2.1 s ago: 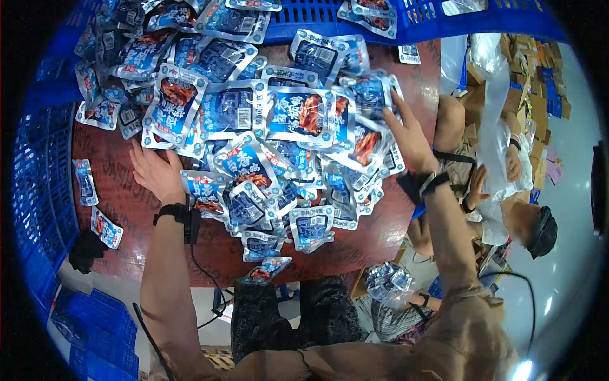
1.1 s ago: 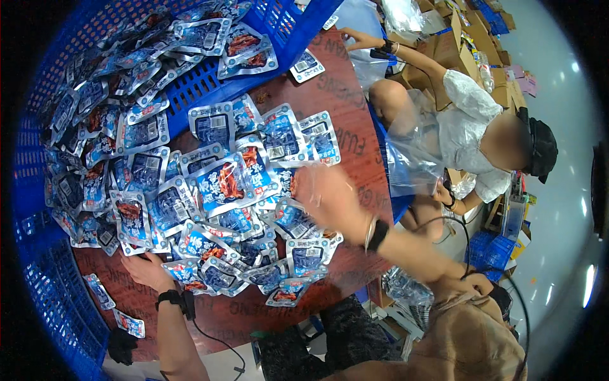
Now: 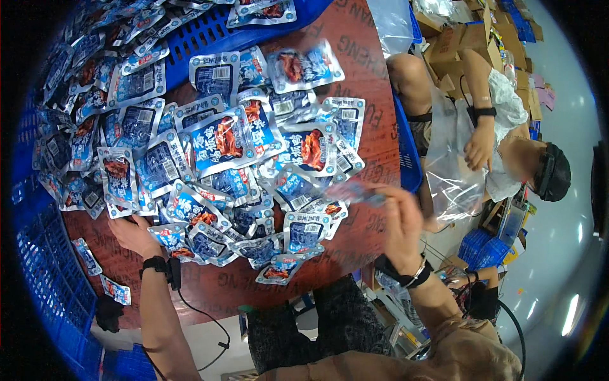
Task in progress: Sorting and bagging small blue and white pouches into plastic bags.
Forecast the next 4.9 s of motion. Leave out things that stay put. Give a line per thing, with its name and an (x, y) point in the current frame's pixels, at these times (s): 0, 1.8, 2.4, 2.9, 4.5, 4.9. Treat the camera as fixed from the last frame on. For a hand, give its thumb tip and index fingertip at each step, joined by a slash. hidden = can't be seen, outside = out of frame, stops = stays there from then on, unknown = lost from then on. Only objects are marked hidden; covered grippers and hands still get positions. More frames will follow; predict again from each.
bunch of blue and white pouches: (304, 224) (330, 220) (327, 217) (329, 191) hidden hidden
left hand: (132, 210)/(118, 211) (359, 245)/(346, 217) (354, 240)/(336, 218) (360, 227)/(338, 211) (239, 243)/(179, 244) (236, 240)/(175, 235)
right hand: (394, 196)/(388, 185) (361, 222)/(361, 199) (341, 130)/(346, 103) (315, 179)/(296, 136) (352, 113)/(358, 99) (381, 83)/(384, 79)

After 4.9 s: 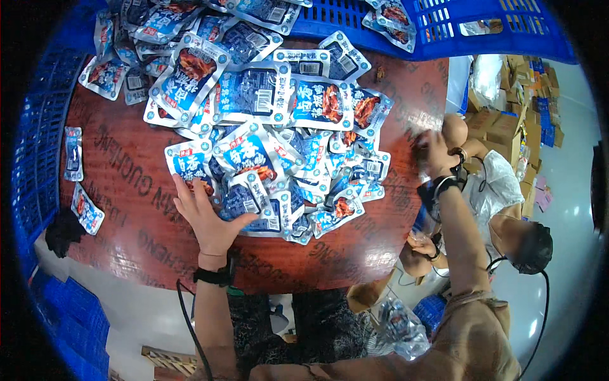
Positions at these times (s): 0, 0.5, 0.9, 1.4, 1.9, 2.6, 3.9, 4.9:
bunch of blue and white pouches: (276, 171) (273, 174) (285, 163) (348, 200) (400, 212) (406, 172) hidden hidden
left hand: (259, 213)/(199, 179) (256, 215)/(206, 180) (311, 232)/(286, 194) (358, 248)/(359, 230) (401, 241)/(414, 225) (401, 179)/(415, 153) (220, 173)/(167, 137) (234, 149)/(180, 118)
right hand: (426, 133)/(426, 130) (422, 94)/(422, 86) (300, 104)/(303, 61) (370, 195)/(378, 168) (430, 213)/(430, 204) (379, 251)/(384, 236) unknown

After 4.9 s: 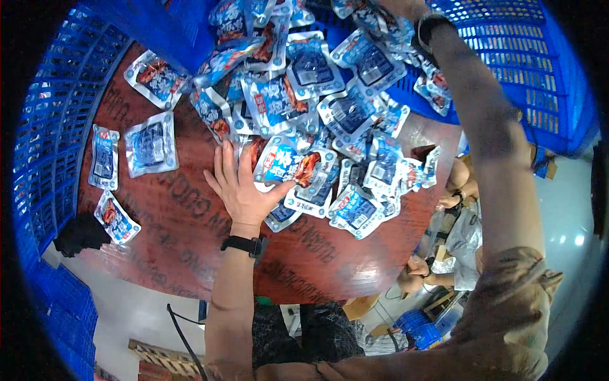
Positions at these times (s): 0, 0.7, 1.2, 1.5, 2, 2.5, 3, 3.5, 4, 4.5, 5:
black cloth: (82, 234) (82, 234) (82, 234) (82, 234) (82, 234) (82, 234) (82, 234) (90, 230) (137, 231) (105, 240) (105, 240)
blue and white pouch: hidden hidden hidden hidden hidden hidden (381, 232) (254, 242) (214, 250) hidden hidden
bunch of blue and white pouches: (338, 162) (366, 203) (373, 218) (398, 233) (416, 225) hidden hidden hidden hidden hidden hidden
left hand: (291, 182)/(245, 147) (335, 240)/(310, 210) (360, 262)/(350, 237) (381, 265)/(389, 248) (415, 247)/(425, 235) (409, 199)/(413, 191) (275, 246)/(274, 245) (100, 238)/(94, 236) (184, 233)/(183, 229) (174, 244)/(136, 228) (330, 220)/(295, 194)
right hand: outside (415, 135)/(426, 112) (379, 218)/(394, 189) (410, 237)/(419, 221) (425, 251)/(428, 244) (413, 227)/(420, 220) (391, 232)/(396, 224) (255, 233)/(254, 218) (200, 237)/(199, 228) (354, 219)/(364, 197) (311, 172)/(302, 130)

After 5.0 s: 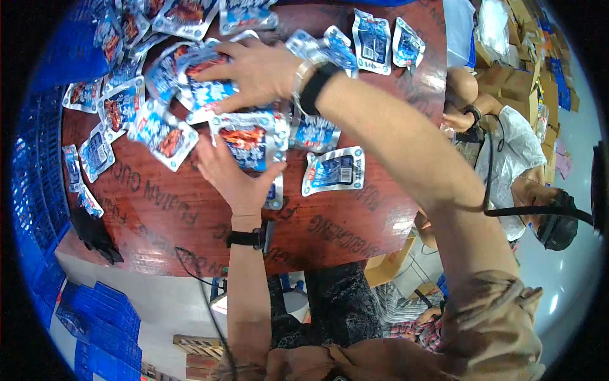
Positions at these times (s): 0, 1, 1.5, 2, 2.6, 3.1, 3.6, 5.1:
bunch of blue and white pouches: (247, 110) (410, 182) (439, 179) (436, 157) hidden hidden hidden hidden
left hand: (284, 162)/(215, 138) (393, 222)/(412, 204) (432, 171)/(439, 156) (344, 178)/(346, 151) (152, 152)/(124, 149) (166, 155)/(137, 150) (169, 156)/(140, 151) (153, 162)/(129, 163)
right hand: (224, 108)/(202, 68) (426, 169)/(429, 153) (420, 219)/(435, 197) (426, 183)/(430, 164) (306, 65)/(314, 29) unknown

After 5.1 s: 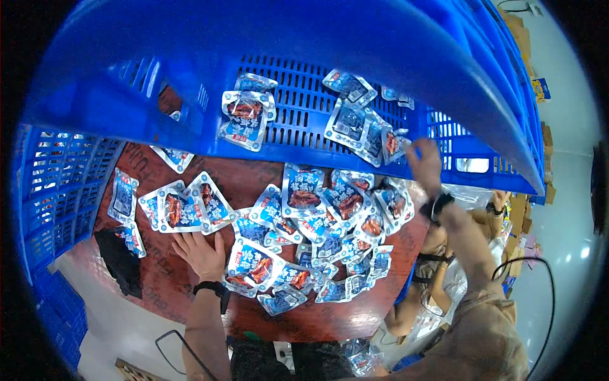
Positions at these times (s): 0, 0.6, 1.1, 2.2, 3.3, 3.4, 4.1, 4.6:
bunch of blue and white pouches: hidden hidden hidden (351, 265) (367, 275) (367, 275) (400, 276) (405, 273)
left hand: (214, 232)/(189, 222) (220, 232)/(198, 222) (221, 230)/(196, 219) (263, 216)/(248, 192) (368, 312)/(359, 294) (368, 311)/(359, 293) (391, 306)/(398, 295) (388, 318)/(393, 309)
right hand: (400, 149)/(409, 144) (330, 213)/(332, 178) (245, 132)/(246, 104) (346, 228)/(358, 203) (368, 267)/(373, 238) (370, 269)/(375, 242) (413, 283)/(411, 274) (402, 277)/(410, 264)

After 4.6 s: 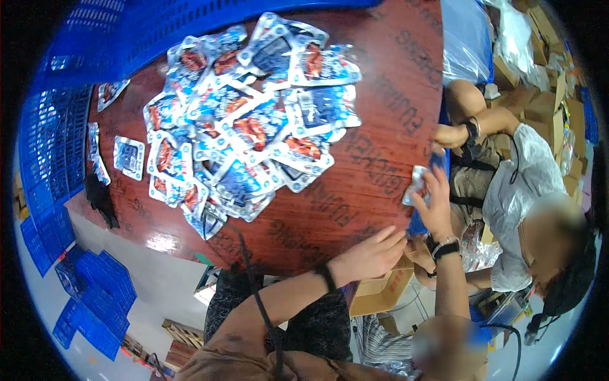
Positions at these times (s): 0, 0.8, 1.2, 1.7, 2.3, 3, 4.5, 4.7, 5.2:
blue and white pouch: (94, 141) (94, 141) (94, 141) (94, 141) (92, 137) (91, 141) (119, 124) stops
blue and white pouch: (101, 170) (101, 170) (101, 170) (101, 170) (101, 170) (101, 170) (101, 170) (101, 170) (120, 182)
bunch of blue and white pouches: (281, 119) (322, 172) (406, 190) (414, 173) hidden hidden hidden hidden hidden
bunch of blue and white pouches: (186, 114) (186, 114) (186, 114) (186, 114) (186, 114) (195, 122) (431, 195) hidden hidden
left hand: (390, 261)/(401, 247) (335, 227)/(326, 196) (405, 244)/(431, 218) (403, 257)/(413, 246) (109, 130)/(95, 126) (119, 137)/(106, 130) (428, 223)/(432, 213) (404, 221)/(404, 214) (115, 165)/(103, 162)
right hand: (415, 194)/(426, 172) (319, 177)/(322, 138) (439, 200)/(443, 185) (394, 206)/(398, 160) (285, 120)/(284, 82) (213, 74)/(228, 43) (440, 215)/(440, 210) (436, 204)/(439, 201) (302, 146)/(309, 111)

